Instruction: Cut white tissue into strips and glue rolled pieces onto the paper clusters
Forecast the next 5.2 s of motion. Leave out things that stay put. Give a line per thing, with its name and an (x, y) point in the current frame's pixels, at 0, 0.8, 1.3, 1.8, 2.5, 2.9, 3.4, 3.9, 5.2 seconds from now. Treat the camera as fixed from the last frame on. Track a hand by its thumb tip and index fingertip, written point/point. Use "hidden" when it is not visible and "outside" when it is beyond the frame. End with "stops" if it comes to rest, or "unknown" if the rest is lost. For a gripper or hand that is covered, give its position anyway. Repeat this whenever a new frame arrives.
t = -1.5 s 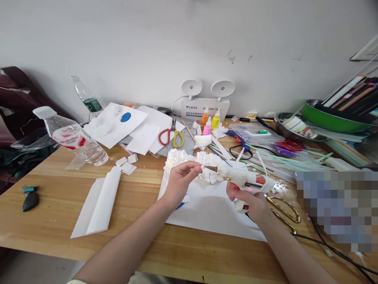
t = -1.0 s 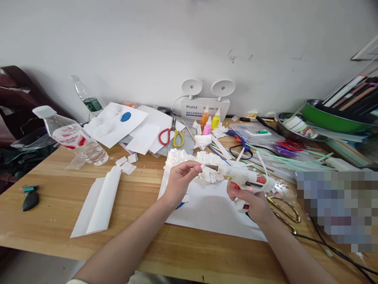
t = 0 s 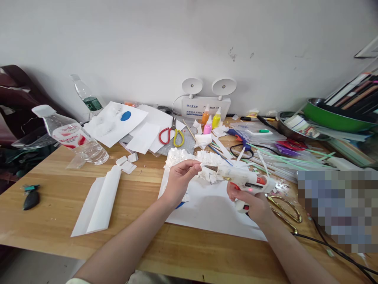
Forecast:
white hot glue gun: (246, 179) (246, 179) (256, 173) (248, 144) (242, 144) stops
small white tissue piece: (201, 165) (201, 165) (200, 164) (193, 159) (193, 158) (193, 159) (201, 170) (180, 205) hidden
left hand: (199, 165)/(200, 165) (199, 166)/(200, 165) (199, 165)/(200, 165) (193, 162)/(195, 162) (192, 162)/(194, 160) (193, 162)/(195, 161) (199, 173)/(201, 174) (181, 208)/(181, 209) (167, 208)/(171, 214)
right hand: (230, 188)/(235, 198) (231, 189)/(231, 196) (235, 175)/(232, 176) (239, 149)/(241, 152) (236, 158)/(236, 159) (220, 159)/(218, 159) (237, 158)/(239, 158) (231, 160)/(227, 160) (234, 160)/(229, 159)

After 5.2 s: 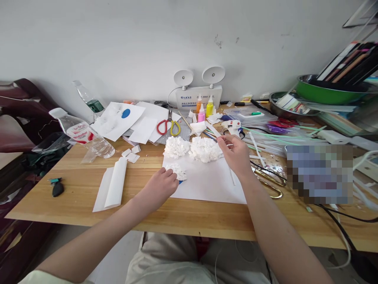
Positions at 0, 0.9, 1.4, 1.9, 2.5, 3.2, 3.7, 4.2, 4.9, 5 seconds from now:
small white tissue piece: hidden (173, 184) (174, 181) (174, 182) (171, 183) (170, 180) (193, 167) (190, 151) (193, 161) (193, 159)
left hand: (167, 184)/(170, 189) (172, 184)/(173, 187) (174, 181)/(173, 183) (175, 181)/(173, 183) (176, 189)/(172, 183) (173, 184)/(171, 181) (194, 168)/(196, 168) (189, 154)/(193, 147) (194, 165)/(194, 168) (192, 160)/(192, 165)
right hand: (220, 139)/(217, 140) (218, 141)/(215, 142) (218, 141)/(215, 143) (219, 141)/(215, 143) (224, 138)/(220, 139) (225, 153)/(221, 148) (207, 160)/(207, 153) (204, 157)/(201, 157) (196, 163)/(195, 158) (198, 160)/(196, 155)

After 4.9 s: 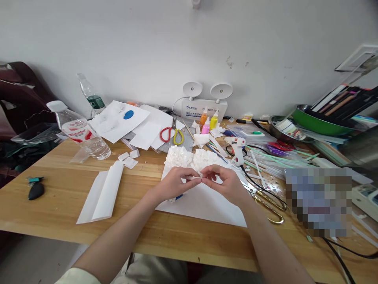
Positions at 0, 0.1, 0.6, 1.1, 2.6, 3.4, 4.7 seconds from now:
left hand: (201, 181)/(199, 183) (199, 175)/(198, 180) (198, 175)/(196, 179) (198, 174)/(196, 178) (197, 174)/(199, 177) (198, 175)/(202, 178) (195, 174)/(200, 174)

